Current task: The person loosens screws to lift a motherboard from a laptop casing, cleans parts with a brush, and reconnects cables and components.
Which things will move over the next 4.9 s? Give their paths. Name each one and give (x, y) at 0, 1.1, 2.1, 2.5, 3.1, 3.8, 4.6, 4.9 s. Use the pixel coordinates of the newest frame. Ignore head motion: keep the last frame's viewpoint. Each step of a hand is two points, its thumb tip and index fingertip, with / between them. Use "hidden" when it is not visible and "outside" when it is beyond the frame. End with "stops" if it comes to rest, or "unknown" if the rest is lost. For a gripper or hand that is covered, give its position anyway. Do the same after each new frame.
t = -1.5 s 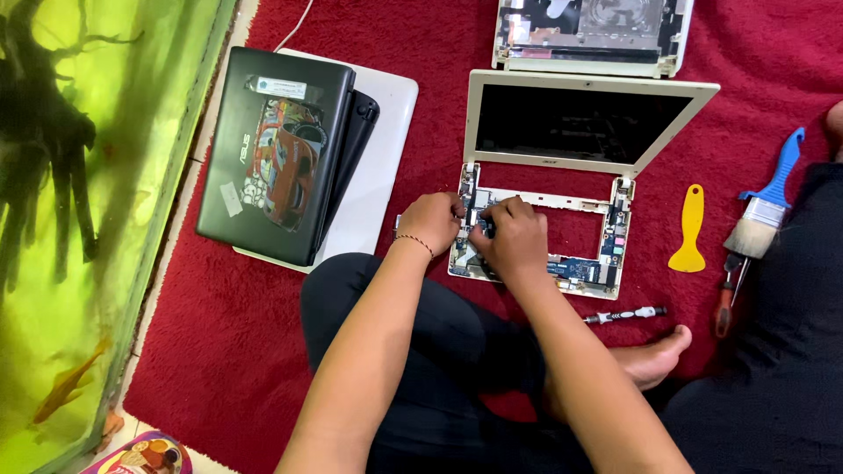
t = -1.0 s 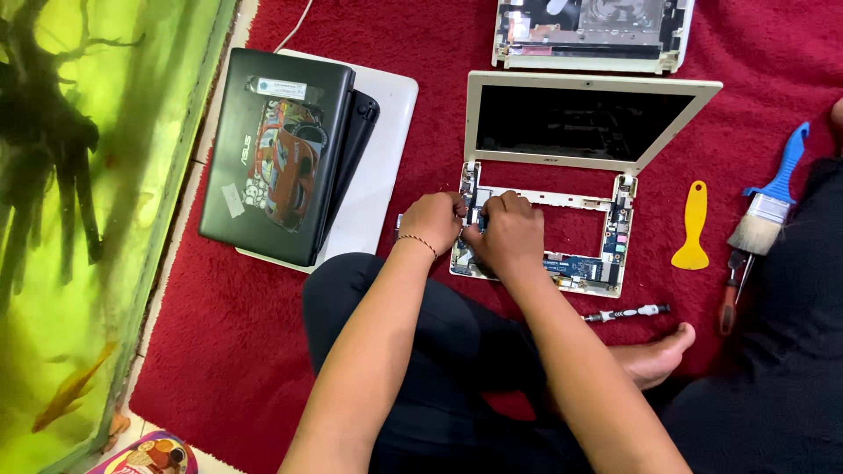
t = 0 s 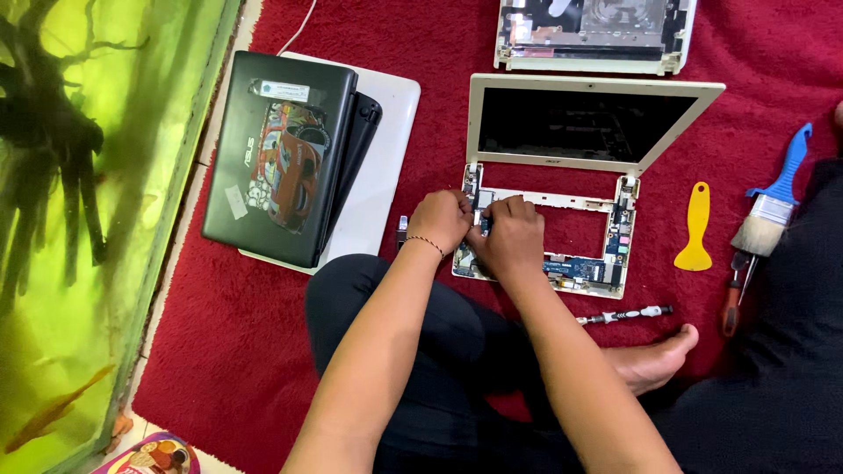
left hand: (467, 216)/(468, 217) (460, 229)/(456, 222) (458, 231)/(458, 230) (457, 231)/(459, 232) (458, 230)/(456, 224) (462, 239)/(459, 231) stops
right hand: (481, 230)/(489, 218) (490, 233)/(473, 218) (489, 218)/(481, 221) (485, 214)/(470, 220) (477, 265)/(472, 251) (485, 220)/(489, 217) (505, 254)/(504, 241) (491, 242)/(493, 239)

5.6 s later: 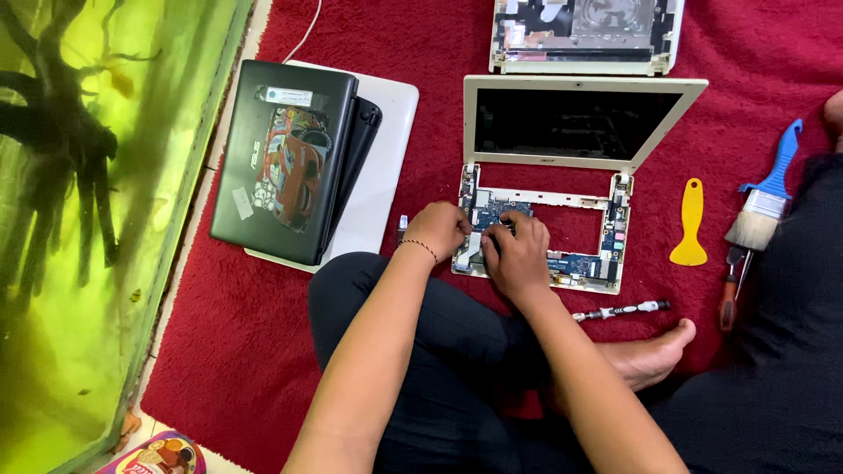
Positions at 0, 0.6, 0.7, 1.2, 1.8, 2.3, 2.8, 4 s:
blue-handled paintbrush: (769, 192) (769, 192) (769, 192) (769, 192) (769, 192) (776, 188) (753, 190) (575, 249)
small silver-white ribbon cable: (473, 244) (470, 246) (472, 244) (484, 235) (519, 229) (528, 220) (623, 239) (528, 238)
left hand: (459, 232)/(468, 235) (458, 231)/(469, 233) (458, 232)/(468, 233) (459, 234)/(467, 232) (520, 216)/(520, 217) (528, 220)/(529, 215) (628, 238)/(624, 228) (532, 236)/(536, 228)
right hand: (486, 239)/(489, 235) (478, 253)/(480, 244) (479, 253)/(480, 249) (499, 238)/(501, 233) (530, 242)/(528, 232) (746, 201)/(767, 184) (717, 205)/(767, 188) (557, 251)/(565, 236)

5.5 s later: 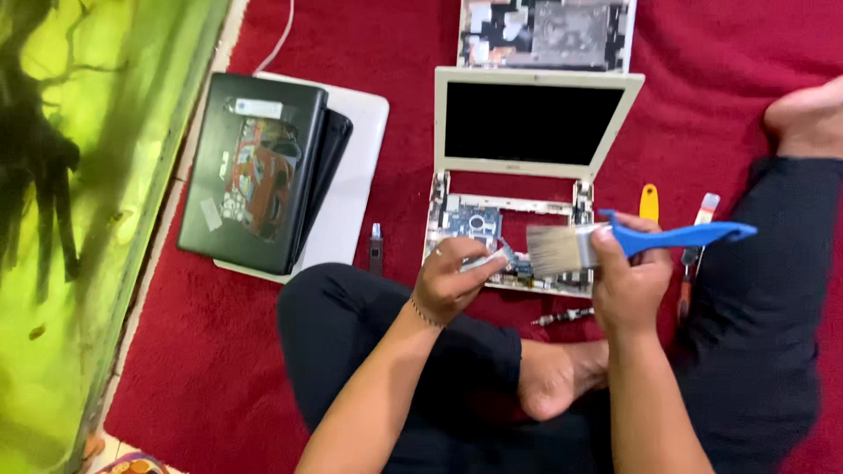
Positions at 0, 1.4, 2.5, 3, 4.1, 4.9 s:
blue-handled paintbrush: (619, 241) (530, 249) (480, 288) (577, 240) (594, 243) (542, 262)
small silver-white ribbon cable: (487, 259) (488, 231) (485, 231) (473, 229) (480, 230) (489, 254)
left hand: (495, 262)/(502, 262) (484, 236)/(484, 223) (472, 241)/(478, 209) (467, 230)/(471, 220) (471, 230)/(484, 227) (490, 252)/(494, 248)
right hand: (599, 229)/(619, 221) (506, 259)/(518, 241) (463, 297)/(467, 280) (552, 233)/(572, 221) (567, 234)/(586, 224) (523, 260)/(534, 245)

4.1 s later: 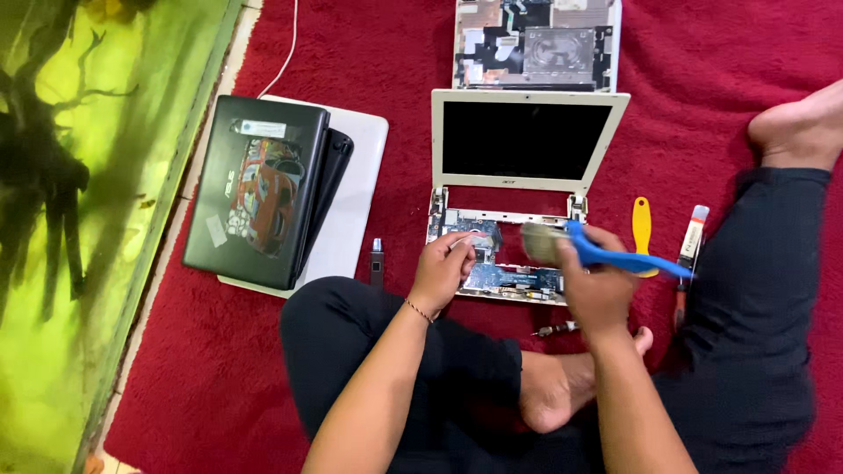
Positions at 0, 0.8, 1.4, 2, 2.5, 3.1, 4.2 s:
blue-handled paintbrush: (587, 250) (539, 269) (532, 275) (540, 274) (573, 275) (536, 257) (640, 244)
small silver-white ribbon cable: (478, 241) (488, 264) (494, 263) (483, 265) (486, 261) (473, 252) (474, 255)
left hand: (469, 241)/(481, 238) (489, 262)/(492, 258) (493, 265)/(494, 261) (489, 265)/(495, 262) (490, 262)/(494, 263) (485, 255)/(489, 250) (471, 245)/(474, 266)
right hand: (562, 243)/(580, 232) (520, 269)/(531, 254) (511, 282)/(516, 266) (516, 277)/(522, 262) (535, 281)/(551, 264) (510, 262)/(521, 248) (478, 262)/(483, 244)

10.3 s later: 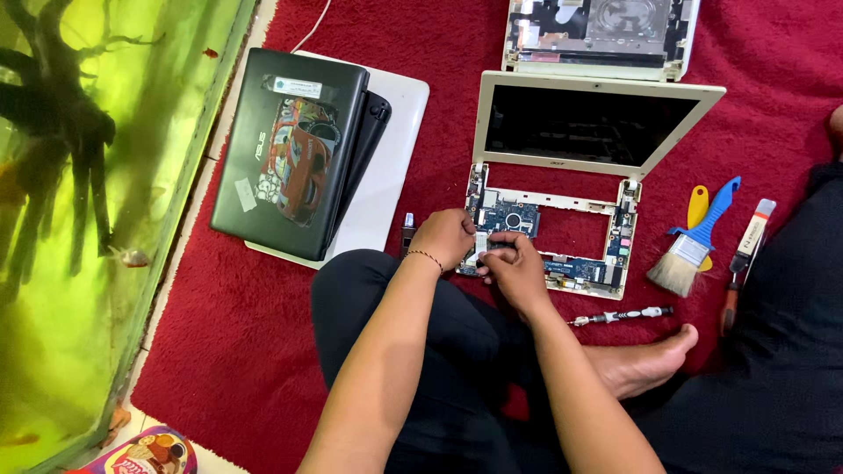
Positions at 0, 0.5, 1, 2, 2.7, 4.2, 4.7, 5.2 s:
right hand: (482, 257)/(493, 238) (480, 256)/(488, 243) (483, 253)/(489, 246) (483, 252)/(491, 242) (494, 251)/(497, 241) (482, 256)/(490, 241) (489, 262)/(487, 250) (488, 261)/(485, 254)

